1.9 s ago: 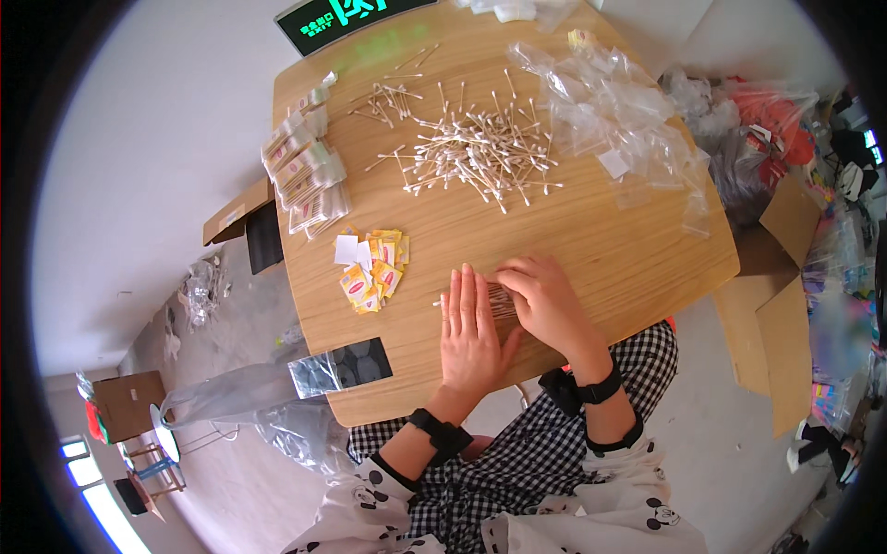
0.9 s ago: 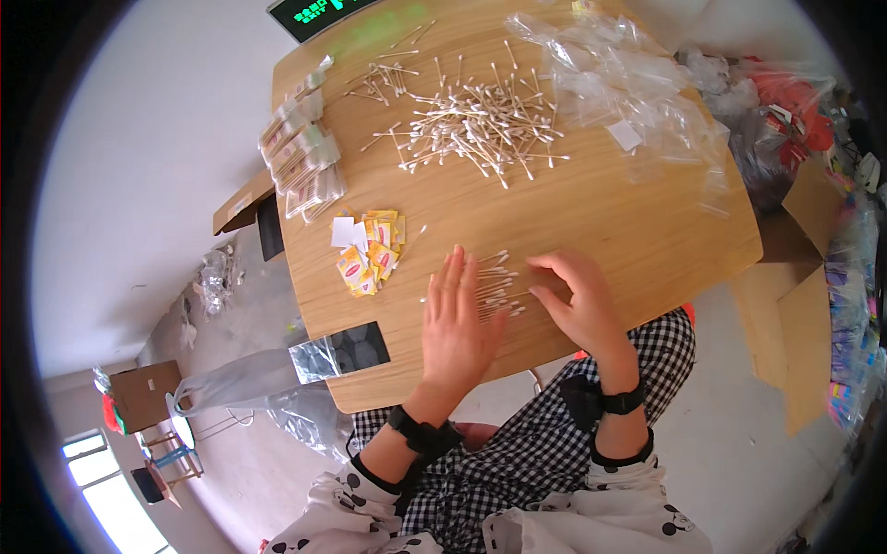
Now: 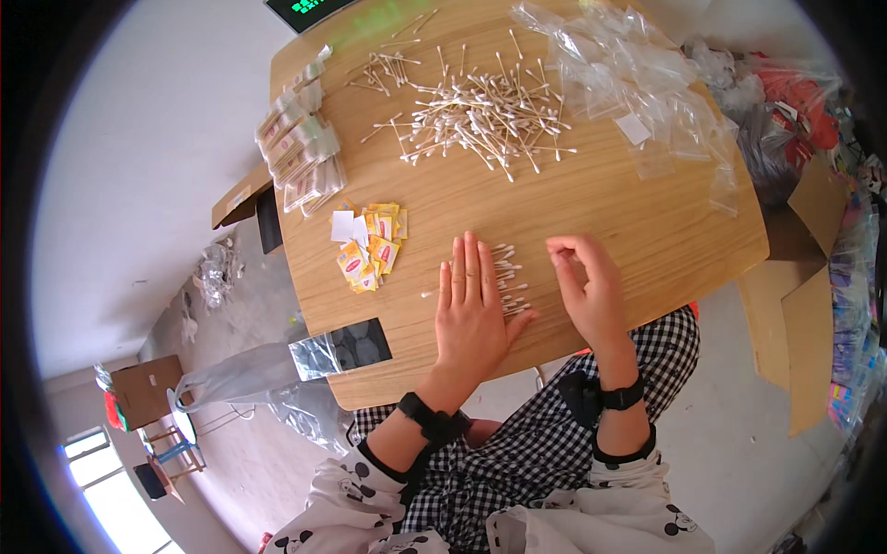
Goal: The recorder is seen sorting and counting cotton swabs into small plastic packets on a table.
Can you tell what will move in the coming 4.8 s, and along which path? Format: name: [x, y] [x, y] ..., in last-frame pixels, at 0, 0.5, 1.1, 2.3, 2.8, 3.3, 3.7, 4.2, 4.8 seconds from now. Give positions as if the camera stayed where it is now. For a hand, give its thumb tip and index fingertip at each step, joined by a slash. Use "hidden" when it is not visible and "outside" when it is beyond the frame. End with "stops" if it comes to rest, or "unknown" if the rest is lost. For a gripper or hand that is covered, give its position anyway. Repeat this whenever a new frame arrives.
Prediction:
row of cotton swabs: [488, 280] [492, 287] [483, 292] [482, 286] [484, 295] [495, 295] stops
left hand: [534, 308]/[478, 242] [546, 321]/[484, 248] [409, 310]/[392, 269] [434, 279]/[429, 230] [472, 308]/[439, 244] [540, 341]/[483, 264] [540, 339]/[483, 264] [540, 335]/[483, 263] [542, 331]/[488, 261]
right hand: [558, 255]/[555, 243] [552, 244]/[552, 227] [507, 305]/[530, 235] [555, 250]/[543, 201] [568, 282]/[541, 225] [562, 303]/[544, 313] [549, 311]/[541, 324] [547, 307]/[539, 314] [540, 309]/[543, 309]

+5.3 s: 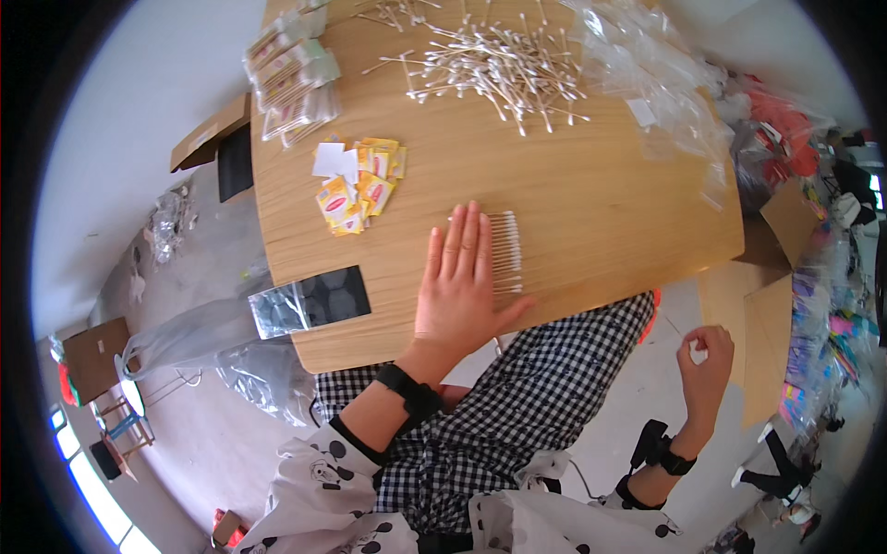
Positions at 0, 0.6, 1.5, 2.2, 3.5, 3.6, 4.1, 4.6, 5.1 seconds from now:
right hand: [680, 345]/[688, 342] [562, 291]/[566, 284] [615, 313]/[624, 304] [543, 267]/[531, 271] [540, 262]/[525, 254] [540, 262]/[525, 252] [538, 259]/[522, 245] [540, 248]/[527, 240] [540, 247]/[524, 236]

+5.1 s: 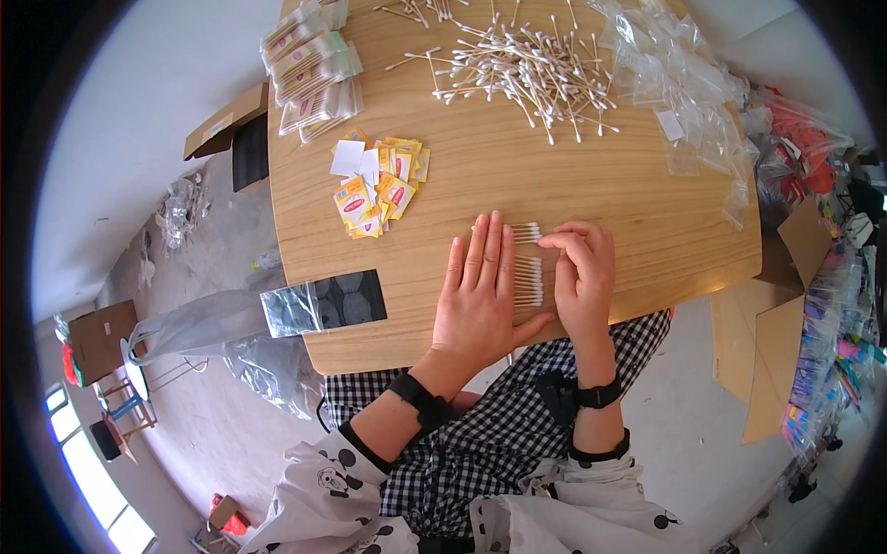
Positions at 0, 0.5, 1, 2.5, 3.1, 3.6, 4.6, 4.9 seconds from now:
row of cotton swabs: [511, 267] [512, 268] [512, 270] [514, 278] [509, 283] [505, 288] [477, 292] [409, 288]
small bunch of a few cotton swabs: hidden [517, 230] [519, 230] [532, 198] stops
right hand: [564, 257]/[549, 245] [566, 254]/[551, 237] [564, 255]/[549, 239] [575, 262]/[581, 256] [683, 348]/[689, 327] [543, 272]/[539, 231] [491, 251]/[480, 201] [421, 253]/[415, 204]

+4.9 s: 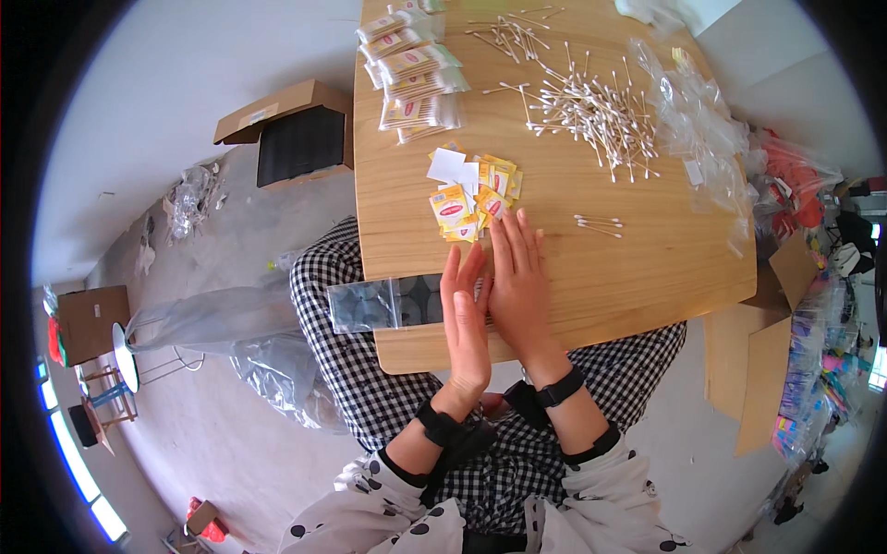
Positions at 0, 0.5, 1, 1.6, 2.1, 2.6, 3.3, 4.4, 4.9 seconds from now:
row of cotton swabs: [486, 294] [484, 299] [493, 299] [478, 294] [444, 302] [435, 302] [409, 301] [399, 301] [397, 301]
left hand: [455, 289]/[455, 246] [447, 297]/[439, 253] [442, 319]/[453, 316] [453, 296]/[459, 254] [393, 330]/[385, 277] [402, 328]/[397, 281] [400, 325]/[393, 277] [368, 280]/[346, 252] [388, 300]/[365, 284]
right hand: [493, 264]/[497, 219] [495, 264]/[487, 220] [504, 259]/[494, 217] [496, 258]/[489, 213] [458, 265]/[445, 219] [445, 262]/[433, 217] [409, 263]/[402, 219] [606, 241]/[608, 212] [413, 331]/[417, 319]

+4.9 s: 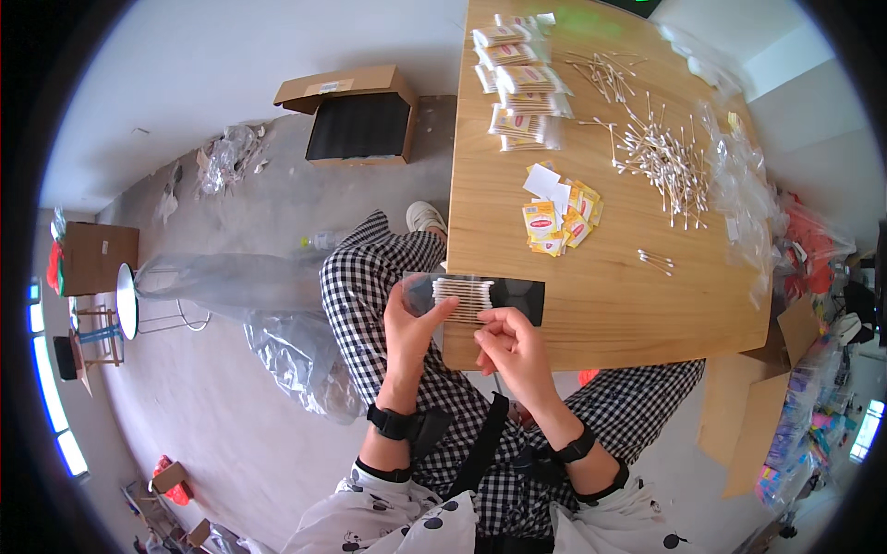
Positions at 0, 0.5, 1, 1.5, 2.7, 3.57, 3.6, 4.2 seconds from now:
small clear plastic packet: [434, 295] [436, 296] [437, 295] [428, 297] [428, 297] [455, 301] stops
yellow paper label: hidden hidden hidden [538, 219] [543, 216] [504, 312] [505, 312] [477, 303]
left hand: [453, 297]/[427, 278] [464, 306]/[446, 287] [467, 306]/[448, 286] [433, 301]/[400, 269] [538, 215]/[526, 202] [446, 257]/[437, 273] [447, 257]/[438, 274] [447, 253]/[441, 279]
right hand: [477, 331]/[480, 320] [473, 328]/[478, 320] [482, 324]/[493, 325] [591, 317]/[600, 304] [537, 231]/[559, 198] [512, 304]/[509, 297] [512, 303]/[511, 296] [489, 297]/[491, 289]

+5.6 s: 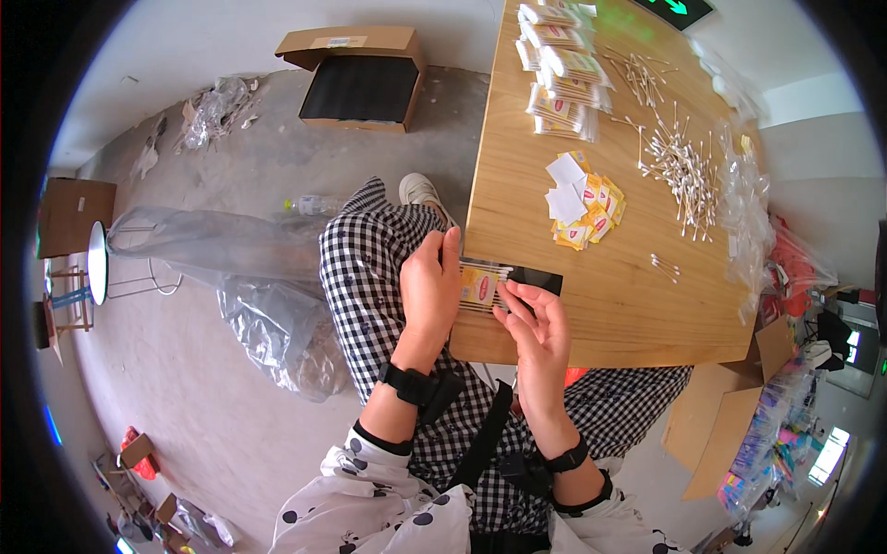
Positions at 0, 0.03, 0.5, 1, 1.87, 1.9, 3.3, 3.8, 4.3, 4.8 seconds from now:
small bunch of a few cotton swabs: [665, 267] [665, 267] [665, 267] [665, 267] [635, 292] [636, 293] hidden hidden hidden hidden
single cotton swab: hidden hidden hidden hidden hidden hidden [684, 259] [644, 242] hidden hidden
left hand: [454, 230]/[446, 254] [453, 230]/[445, 254] [450, 231]/[443, 257] [458, 234]/[447, 254] [613, 298]/[623, 282] [614, 299]/[623, 284] [616, 298]/[650, 230] [612, 311]/[644, 257] [617, 312]/[655, 262] [614, 307]/[633, 283]
right hand: [512, 314]/[519, 290] [512, 313]/[518, 289] [557, 285]/[548, 257] [536, 284]/[522, 245] [663, 231]/[700, 218] [671, 217]/[714, 207] [701, 263]/[702, 236] [659, 253]/[659, 245] [649, 322]/[656, 311] [657, 310]/[664, 306]

